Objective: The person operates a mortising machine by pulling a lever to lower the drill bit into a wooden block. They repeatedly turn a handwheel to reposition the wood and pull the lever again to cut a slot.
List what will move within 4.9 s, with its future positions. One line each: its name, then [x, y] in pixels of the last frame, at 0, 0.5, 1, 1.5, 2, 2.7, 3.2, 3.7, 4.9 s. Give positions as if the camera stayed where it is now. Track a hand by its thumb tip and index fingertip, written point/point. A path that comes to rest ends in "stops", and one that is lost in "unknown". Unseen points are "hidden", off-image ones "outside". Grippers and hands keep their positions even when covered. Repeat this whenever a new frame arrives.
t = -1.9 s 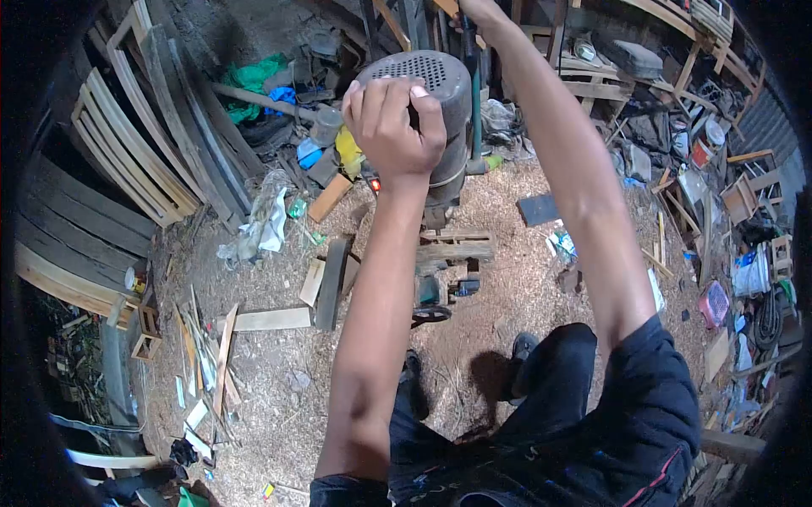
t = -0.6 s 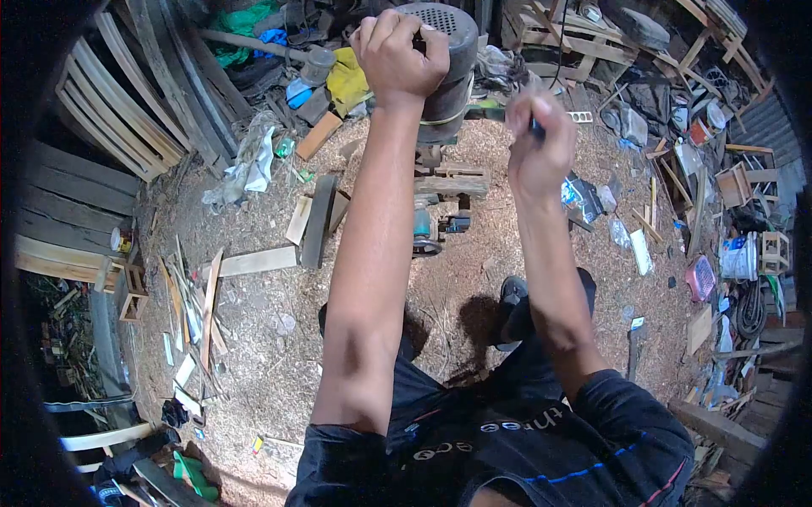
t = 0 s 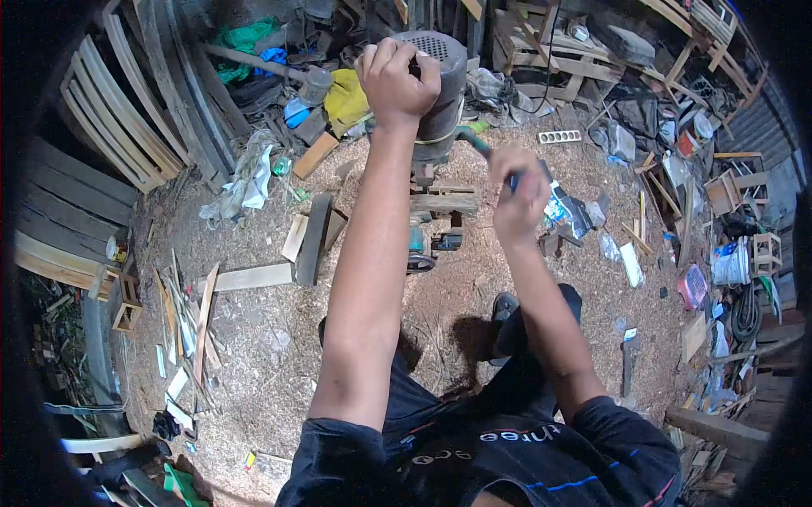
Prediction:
teal lever with black grip: [486, 152] [475, 53] [468, 10] [469, 50] stops
grey mortiser motor head: [438, 86] [432, 74] [433, 63] [416, 87] [416, 87] [416, 87] [416, 87] [416, 87] [432, 73]
left hand: [424, 54]/[418, 52] [422, 24]/[416, 22] [417, 13]/[420, 18] [381, 162]/[360, 137] [398, 302]/[379, 278] [396, 307]/[376, 280] [392, 295]/[377, 276] [381, 171]/[371, 151] [424, 28]/[429, 30]
right hand: [529, 168]/[500, 169] [473, 68]/[474, 27] [469, 76]/[454, 47] [466, 195]/[472, 174] [418, 306]/[425, 263] [415, 308]/[420, 261] [418, 305]/[421, 264] [466, 173]/[465, 166] outside

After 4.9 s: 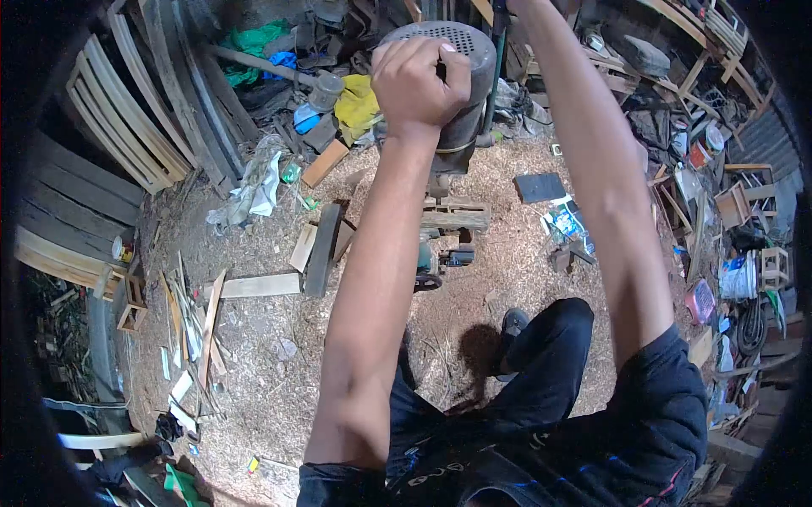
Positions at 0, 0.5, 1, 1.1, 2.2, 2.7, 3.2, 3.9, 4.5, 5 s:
teal lever with black grip: [496, 63] [505, 98] [510, 120] [515, 132] [567, 181] [493, 73] [487, 38] [499, 114] stops
grey mortiser motor head: [452, 91] [455, 104] [456, 105] [457, 106] [455, 109] [452, 94] [452, 81] [436, 132] stops
left hand: [447, 44]/[452, 47] [450, 59]/[447, 63] [446, 65]/[450, 64] [446, 67]/[450, 67] [447, 70]/[450, 67] [450, 33]/[451, 33] [442, 25]/[448, 26] [398, 272]/[383, 252] [412, 317]/[391, 297] [412, 322]/[392, 298]
right hand: outside outside/[513, 3] [547, 35]/[521, 42] [552, 53]/[530, 70] [555, 125]/[550, 101] [485, 37]/[492, 31] [477, 51]/[483, 53] [449, 282]/[455, 260] [424, 312]/[430, 266] [422, 313]/[425, 269]

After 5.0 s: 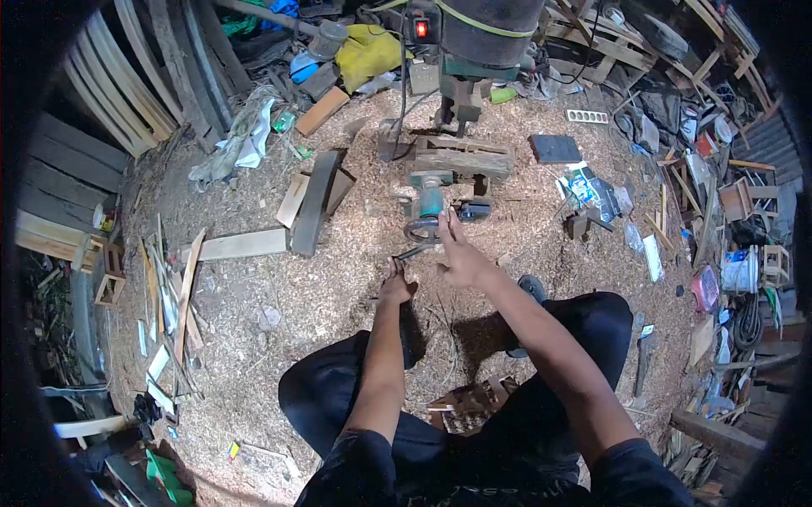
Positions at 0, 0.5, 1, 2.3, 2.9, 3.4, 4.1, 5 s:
teal lever with black grip: outside outside outside outside outside [605, 104] outside [580, 104]
grey mortiser motor head: [487, 30] [487, 30] [487, 30] outside [513, 2] [506, 22] [505, 8] [501, 23]
left hand: [417, 285]/[394, 257] [399, 264]/[382, 252] [443, 156]/[409, 121] outside outside outside outside outside
right hand: [437, 267]/[444, 212] [459, 269]/[458, 221] [555, 158]/[552, 139] unknown

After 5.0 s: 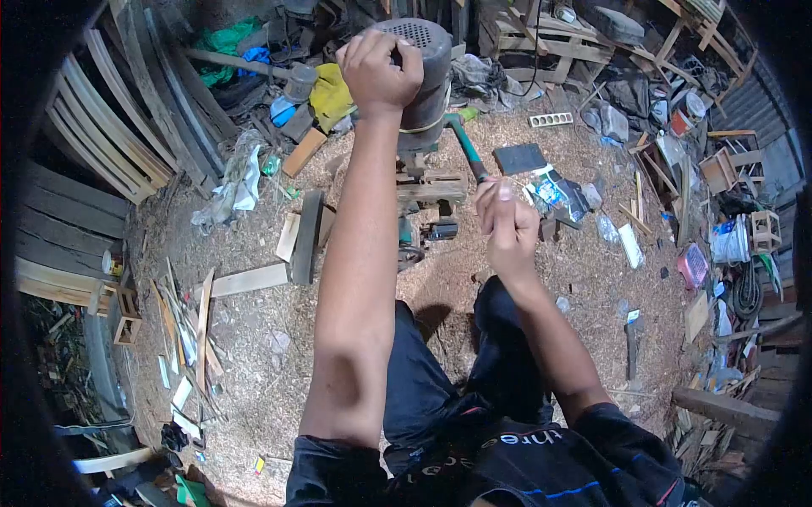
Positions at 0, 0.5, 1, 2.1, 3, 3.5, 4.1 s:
teal lever with black grip: [475, 158] [477, 166] [468, 191] [461, 53] [451, 54] [451, 54] hidden
grey mortiser motor head: [422, 82] [424, 88] [425, 98] [416, 67] [414, 58] [408, 99] [408, 99]
left hand: [403, 42]/[407, 42] [410, 44]/[408, 43] [411, 55]/[406, 59] [406, 16]/[399, 14] [392, 18]/outside [374, 252]/[362, 238] [400, 297]/[380, 280]
right hand: [502, 189]/[489, 229] [475, 196]/[478, 212] [469, 241]/[477, 216] outside [489, 90]/[489, 82] [431, 261]/[431, 249] [416, 295]/[409, 248]

